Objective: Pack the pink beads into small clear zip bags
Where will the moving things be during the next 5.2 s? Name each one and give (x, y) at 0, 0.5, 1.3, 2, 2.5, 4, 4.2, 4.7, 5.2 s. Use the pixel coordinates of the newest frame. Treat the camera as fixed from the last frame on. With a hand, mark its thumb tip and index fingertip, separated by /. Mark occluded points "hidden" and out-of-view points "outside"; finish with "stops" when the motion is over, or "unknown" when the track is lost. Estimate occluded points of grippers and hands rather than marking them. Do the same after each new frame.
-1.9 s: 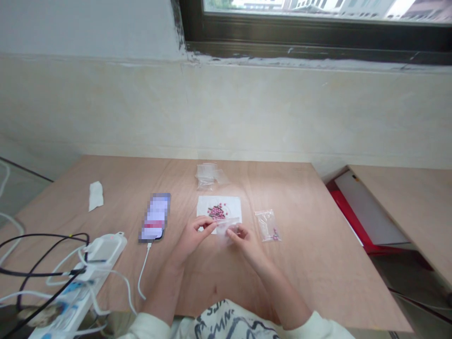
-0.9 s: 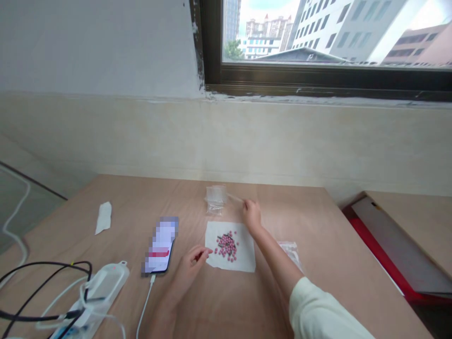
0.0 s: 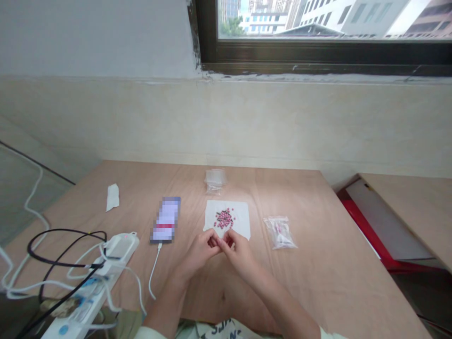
small clear zip bag: (220, 241) (219, 248) (220, 234) (214, 216) (214, 215) (210, 222) (210, 224) (209, 223) (213, 220)
left hand: (225, 244)/(219, 247) (219, 250)/(218, 256) (217, 248)/(227, 229) (219, 229)/(218, 214) (219, 227)/(216, 213) (215, 231)/(212, 217) (215, 235)/(213, 219) (215, 234)/(213, 219) (219, 232)/(217, 216)
right hand: (219, 240)/(224, 246) (219, 249)/(224, 256) (230, 238)/(232, 245) (236, 216)/(234, 217) (235, 208)/(232, 206) (233, 226)/(234, 225) (232, 229)/(231, 230) (235, 230)/(232, 229) (230, 226)/(228, 225)

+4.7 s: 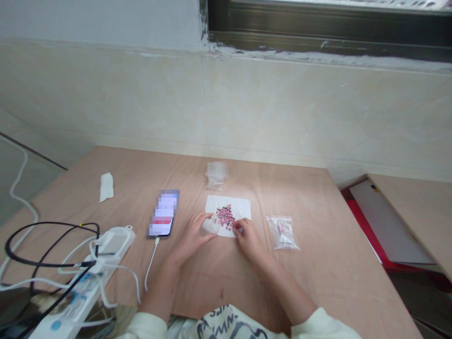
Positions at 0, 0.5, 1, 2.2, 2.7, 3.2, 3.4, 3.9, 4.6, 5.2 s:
small clear zip bag: (210, 225) (214, 223) (216, 226) (215, 226) (217, 225) (218, 230) (222, 245) (227, 245) (227, 234) (228, 225)
left hand: (215, 234)/(214, 217) (219, 232)/(218, 214) (220, 235)/(219, 218) (219, 234)/(218, 218) (221, 232)/(220, 216) (224, 234)/(219, 218) (215, 229)/(215, 229) (217, 231)/(218, 234) (229, 223)/(227, 228) (223, 216)/(222, 220)
right hand: (237, 229)/(233, 228) (232, 225)/(230, 224) (231, 225)/(229, 226) (236, 220)/(234, 219) (234, 216)/(233, 217) (230, 227)/(226, 227) (233, 228)/(232, 226) (237, 228)/(238, 235) (230, 223)/(232, 225) (234, 222)/(231, 224)

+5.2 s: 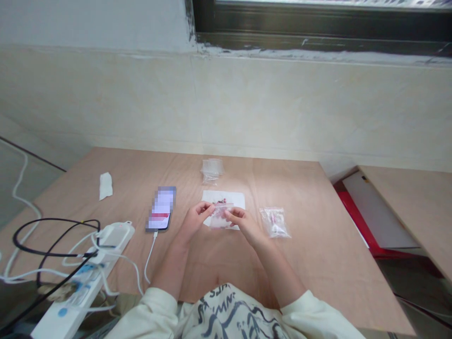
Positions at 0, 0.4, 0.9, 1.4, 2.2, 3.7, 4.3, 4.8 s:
small clear zip bag: (221, 216) (219, 226) (218, 234) (215, 236) (218, 239) (216, 222) (216, 222) (218, 231)
left hand: (216, 208)/(215, 211) (211, 212)/(210, 215) (209, 218)/(210, 220) (209, 218)/(210, 221) (219, 235)/(219, 242) (214, 222)/(213, 227) (216, 218)/(214, 225) (213, 221)/(215, 216)
right hand: (226, 212)/(224, 215) (224, 219)/(224, 225) (223, 227)/(224, 232) (221, 228)/(220, 230) (218, 232)/(219, 234) (232, 215)/(228, 215) (220, 223)/(214, 221) (227, 225)/(223, 226)

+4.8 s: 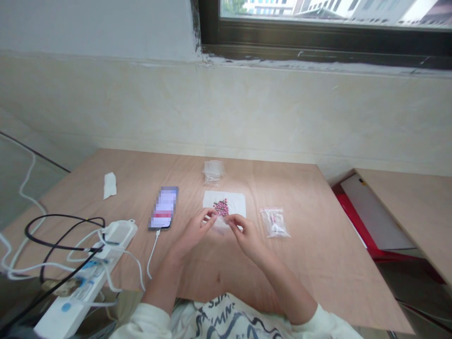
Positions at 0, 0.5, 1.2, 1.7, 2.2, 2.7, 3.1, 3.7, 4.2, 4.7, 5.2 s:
small clear zip bag: (220, 226) (225, 226) (226, 224) (230, 229) (272, 221) (278, 221) stops
small clear zip bag: hidden hidden hidden hidden (215, 169) (215, 169) (215, 167) (227, 204) (226, 217) (213, 231) (217, 227)
left hand: (216, 218)/(217, 214) (218, 220)/(219, 220) (227, 218)/(226, 222) (223, 222)/(225, 226) (214, 214)/(216, 214) (207, 212)/(210, 213) (207, 207)/(209, 211) (216, 206)/(219, 206) (215, 220)/(217, 222) (219, 233)/(213, 238) (218, 226)/(218, 232)
right hand: (229, 222)/(225, 223) (234, 219)/(234, 221) (229, 220)/(230, 222) (237, 221)/(239, 226) (276, 214)/(272, 218) (245, 185)/(246, 176) (223, 172)/(220, 171) (239, 207)/(240, 206) (239, 219)/(239, 218) (214, 227)/(217, 231) (219, 225)/(222, 227)

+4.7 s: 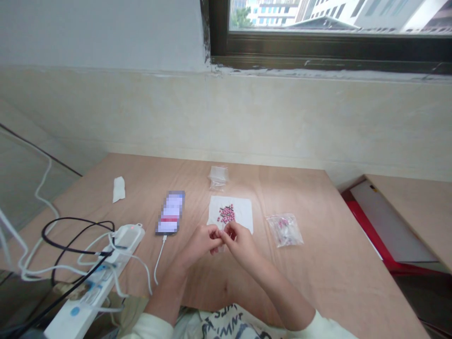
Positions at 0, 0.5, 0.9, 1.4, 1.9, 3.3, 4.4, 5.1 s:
small clear zip bag: (221, 237) (225, 234) (225, 227) (223, 227) (217, 223) (218, 224) (218, 222) (220, 220)
left hand: (227, 239)/(221, 245) (225, 233)/(225, 238) (220, 230)/(226, 218) (224, 238)/(226, 219) (219, 234)/(221, 217) (221, 234)/(220, 218) (221, 231)/(221, 216) (223, 229)/(223, 214)
right hand: (222, 233)/(225, 238) (227, 231)/(230, 234) (229, 234)/(231, 236) (234, 223)/(234, 226) (236, 222)/(234, 221) (232, 221)/(230, 218) (235, 217)/(234, 217) (230, 216)/(229, 216)

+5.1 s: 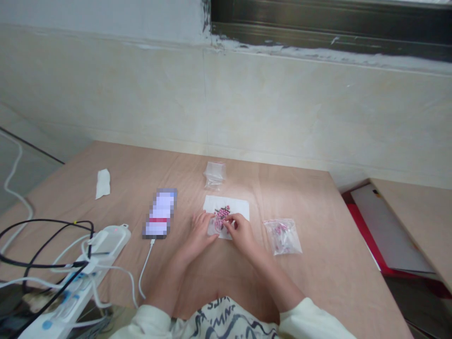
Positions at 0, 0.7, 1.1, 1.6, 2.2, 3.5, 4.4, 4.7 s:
small clear zip bag: (214, 226) (214, 230) (211, 227) (213, 226) (210, 229) (215, 243) (222, 245) (226, 240)
left hand: (216, 234)/(217, 218) (216, 237)/(215, 223) (214, 235)/(213, 219) (216, 233)/(216, 218) (212, 238)/(211, 223) (211, 232)/(212, 228) (220, 239)/(220, 241) (224, 235)/(226, 239)
right hand: (225, 221)/(224, 221) (222, 229)/(220, 229) (230, 219)/(227, 218) (222, 221)/(221, 222) (232, 218)/(231, 215) (228, 233)/(226, 232) (228, 236)/(230, 240) (227, 233)/(230, 235)

